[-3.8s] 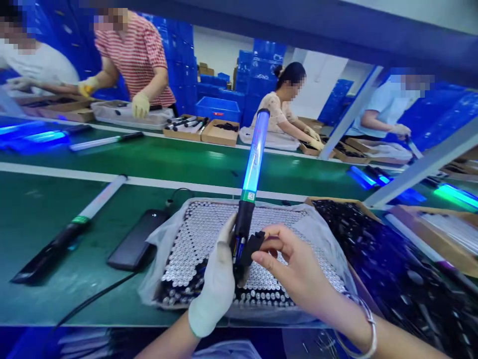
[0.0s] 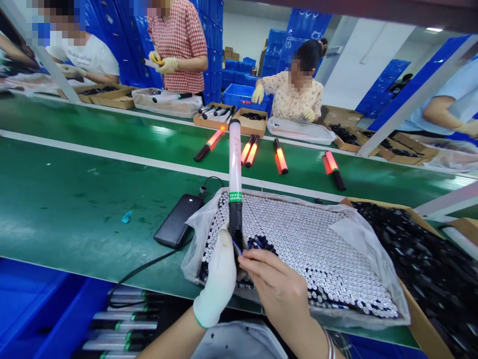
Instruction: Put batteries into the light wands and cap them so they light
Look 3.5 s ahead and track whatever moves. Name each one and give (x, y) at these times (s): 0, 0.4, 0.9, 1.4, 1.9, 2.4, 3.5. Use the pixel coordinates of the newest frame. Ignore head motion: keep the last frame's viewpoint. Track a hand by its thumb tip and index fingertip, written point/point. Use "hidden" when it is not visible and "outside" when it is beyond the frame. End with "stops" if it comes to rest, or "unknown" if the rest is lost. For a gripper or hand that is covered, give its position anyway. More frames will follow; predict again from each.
light wand with black handle: (235, 194) (238, 195) (238, 198) (243, 201) (251, 195) (243, 203) (263, 213)
small blue battery: hidden hidden hidden (252, 243) (242, 236) hidden hidden
left hand: (234, 242)/(231, 227) (236, 241)/(233, 220) (239, 241)/(231, 214) (239, 244)/(237, 215) (236, 240)/(238, 216) (236, 238)/(232, 213) (247, 232)/(248, 246)
right hand: (252, 264)/(238, 262) (245, 261)/(237, 270) (257, 268)/(248, 267) (258, 235)/(256, 230) (244, 238)/(243, 234) (264, 257)/(254, 257) (254, 239)/(248, 235)

